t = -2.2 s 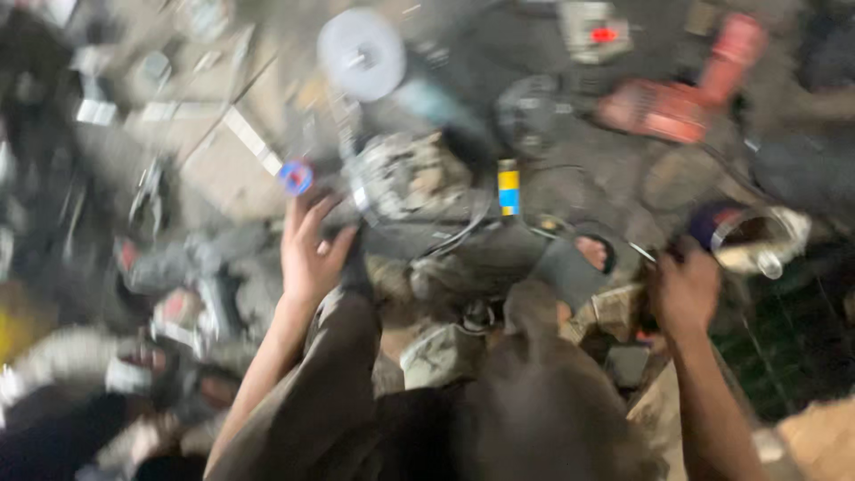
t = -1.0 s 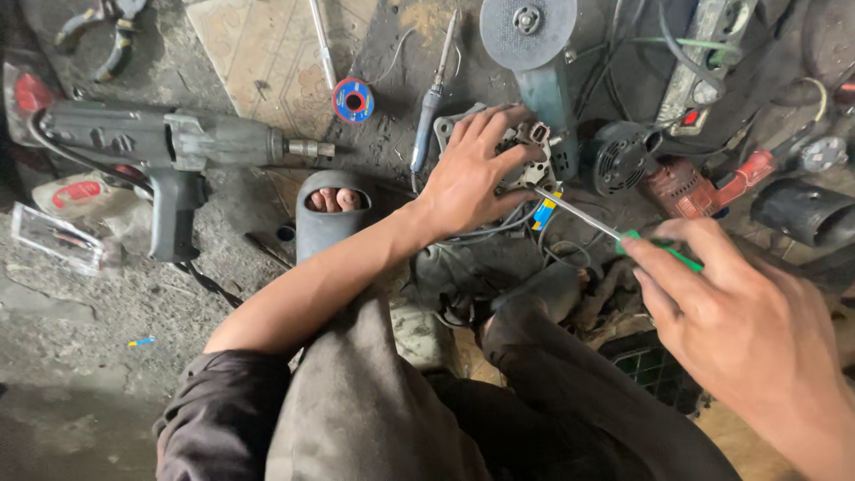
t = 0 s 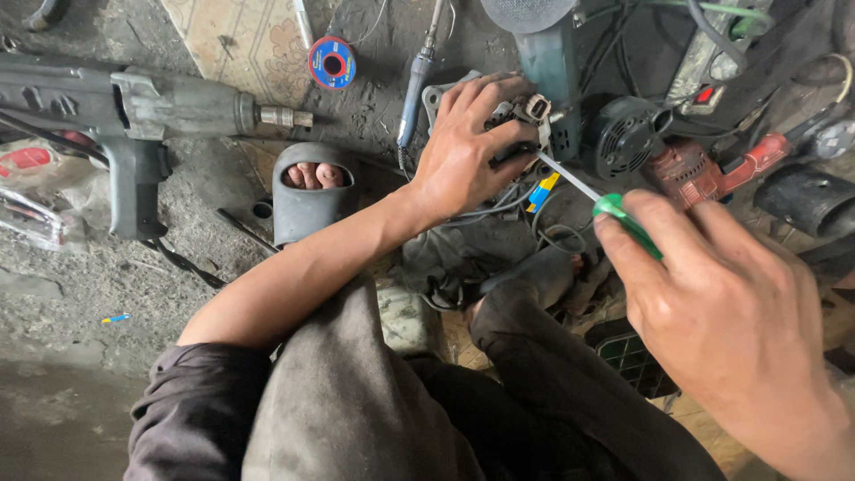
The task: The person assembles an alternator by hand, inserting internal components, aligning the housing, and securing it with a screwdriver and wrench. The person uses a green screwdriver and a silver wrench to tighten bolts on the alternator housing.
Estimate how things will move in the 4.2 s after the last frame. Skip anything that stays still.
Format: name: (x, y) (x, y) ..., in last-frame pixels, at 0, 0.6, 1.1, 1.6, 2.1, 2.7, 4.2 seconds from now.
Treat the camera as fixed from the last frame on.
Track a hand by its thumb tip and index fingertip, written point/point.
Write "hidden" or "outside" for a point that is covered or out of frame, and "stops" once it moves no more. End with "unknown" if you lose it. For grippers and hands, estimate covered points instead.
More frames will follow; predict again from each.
green-handled screwdriver: (607, 206) (609, 191) (606, 194) (603, 195) (619, 191) (608, 195) (598, 187)
left hand: (530, 165)/(532, 134) (528, 162)/(530, 132) (494, 202)/(522, 90) (491, 205)/(518, 85) (489, 206)/(509, 83) (488, 207)/(502, 79) (500, 187)/(510, 134)
right hand: (632, 254)/(613, 222) (600, 228)/(632, 174) (619, 233)/(650, 207) (613, 247)/(648, 172) (625, 250)/(669, 202) (621, 241)/(648, 203) (635, 252)/(610, 220)

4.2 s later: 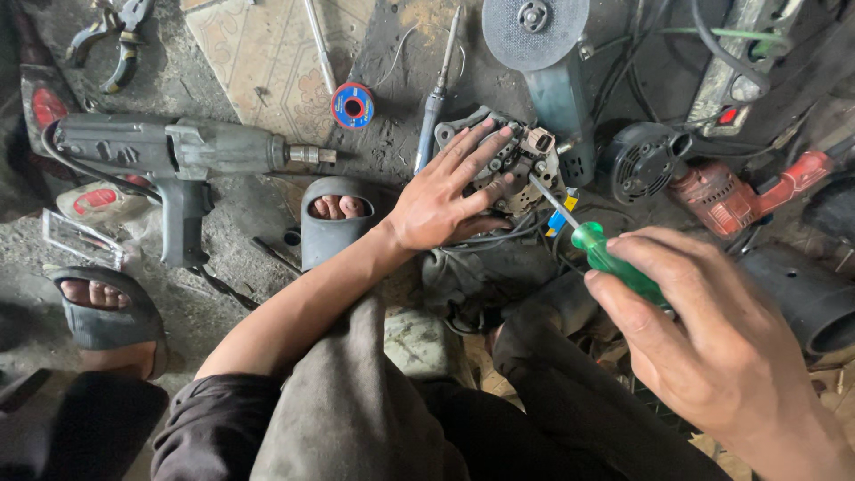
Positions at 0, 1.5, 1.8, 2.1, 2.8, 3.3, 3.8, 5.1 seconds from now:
green-handled screwdriver: (588, 237) (588, 234) (587, 227) (579, 233) (598, 256) (617, 267) (641, 292) (609, 265)
left hand: (506, 228)/(512, 181) (504, 230)/(507, 186) (501, 230)/(504, 190) (499, 231)/(501, 189) (478, 227)/(514, 169) (481, 228)/(504, 140) (485, 217)/(528, 128) (488, 274)/(516, 241)
right hand: (627, 299)/(598, 269) (607, 294)/(599, 263) (630, 292)/(604, 251) (611, 277)/(590, 249) (620, 305)/(617, 282) (670, 351)/(652, 313) (670, 319)/(681, 315) (515, 273)/(511, 262)

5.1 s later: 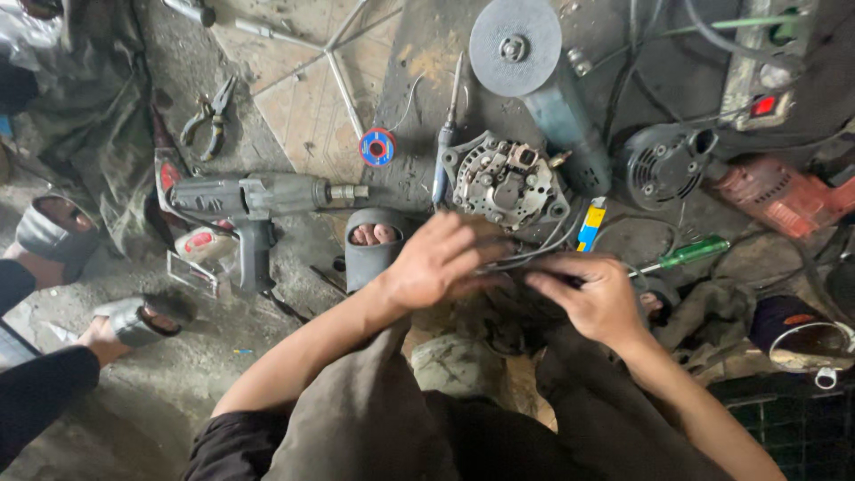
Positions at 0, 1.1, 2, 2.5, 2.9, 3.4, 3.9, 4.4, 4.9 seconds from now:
left hand: (498, 280)/(510, 244) (512, 192)/(514, 182) (476, 194)/(491, 175) (478, 190)/(487, 177) (474, 202)/(492, 185) (496, 179)/(497, 169) (480, 190)/(496, 171) (492, 177)/(492, 165) (495, 182)/(496, 172)
right hand: (537, 281)/(534, 270) (663, 274)/(657, 246) (672, 288)/(664, 263) (668, 288)/(663, 264) (674, 295)/(671, 271) (678, 287)/(676, 263) stops

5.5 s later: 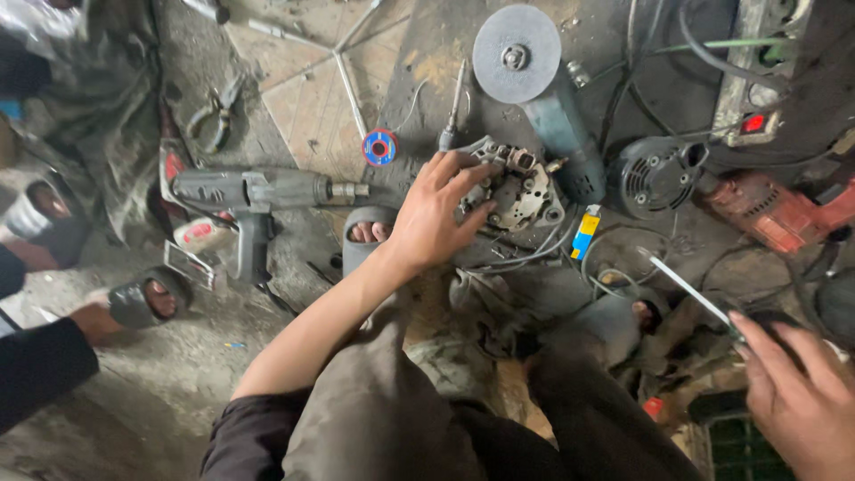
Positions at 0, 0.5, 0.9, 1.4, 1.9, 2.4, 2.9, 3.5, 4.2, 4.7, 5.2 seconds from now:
green-handled screwdriver: (729, 322) (512, 244) (487, 243) (471, 240) (507, 208) (520, 193) (444, 209) (463, 214) (459, 208) (432, 218) (434, 214)
silver metal alternator: (506, 187) (478, 190) (468, 186) (471, 186) (469, 190) (462, 192) (483, 177) (503, 182) stops
left hand: (490, 208)/(495, 165) (491, 206)/(484, 182) (490, 206)/(487, 185) (493, 206)/(489, 187) (494, 200)/(489, 178) (381, 154)/(376, 134) (470, 196)/(456, 154) (525, 231)/(501, 125) (530, 225)/(508, 130) stops
right hand: (733, 345)/(731, 317) (555, 281)/(553, 266) (530, 280)/(535, 259) (516, 279)/(513, 252) (529, 219)/(536, 199) (540, 201)/(549, 175) (506, 240)/(496, 200) (495, 235)/(516, 205) (502, 244)/(515, 186) (483, 248)/(477, 217) (486, 259)/(489, 205)

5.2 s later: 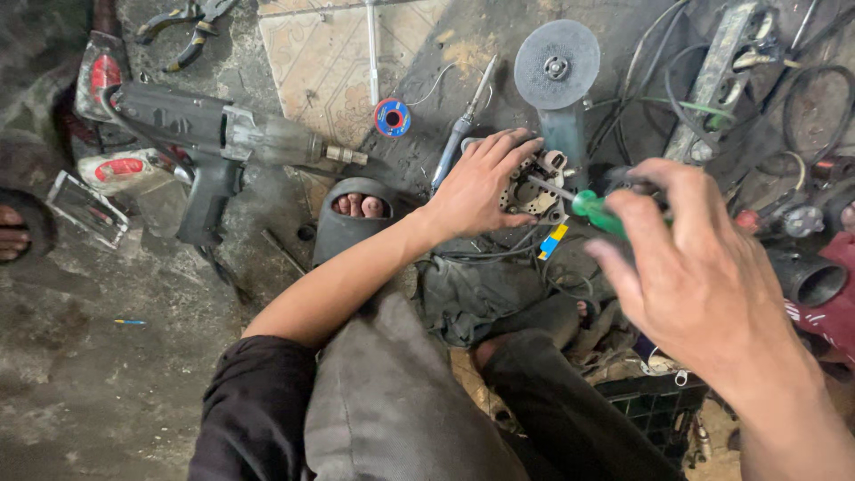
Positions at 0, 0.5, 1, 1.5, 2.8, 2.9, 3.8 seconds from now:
green-handled screwdriver: (585, 203) (583, 204) (563, 208) (570, 208) (579, 201) (582, 205) (570, 203)
left hand: (527, 223)/(537, 139) (524, 223)/(537, 140) (522, 223)/(536, 136) (526, 226)/(527, 128) (513, 234)/(528, 145) (511, 234)/(526, 146) (510, 235)/(518, 147)
right hand: (590, 249)/(616, 205) (587, 241)/(621, 201) (578, 254)/(583, 216) (608, 254)/(582, 221) (624, 241)/(584, 193) (627, 245)/(583, 198) (581, 235)/(580, 204)

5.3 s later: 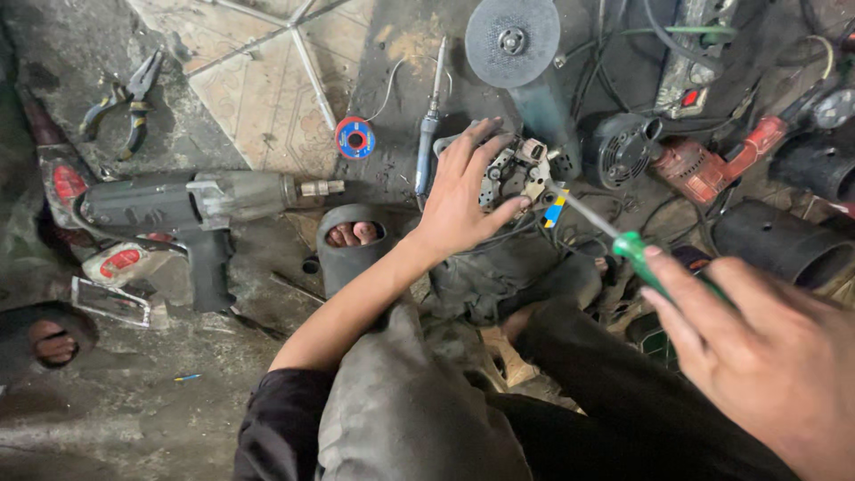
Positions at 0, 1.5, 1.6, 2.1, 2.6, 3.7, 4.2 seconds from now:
green-handled screwdriver: (628, 244) (594, 227) (593, 223) (590, 222) (591, 224) (579, 236) (577, 240)
left hand: (525, 203)/(507, 131) (505, 231)/(516, 128) (508, 229)/(516, 134) (506, 223)/(520, 131) (504, 222)/(520, 135) (504, 221)/(512, 132) (505, 193)/(500, 165)
right hand: (650, 305)/(656, 255) (642, 253)/(635, 214) (637, 247)/(634, 216) (628, 247)/(633, 252) (623, 251)/(629, 249) (587, 254)/(616, 263) (589, 268)/(596, 234)

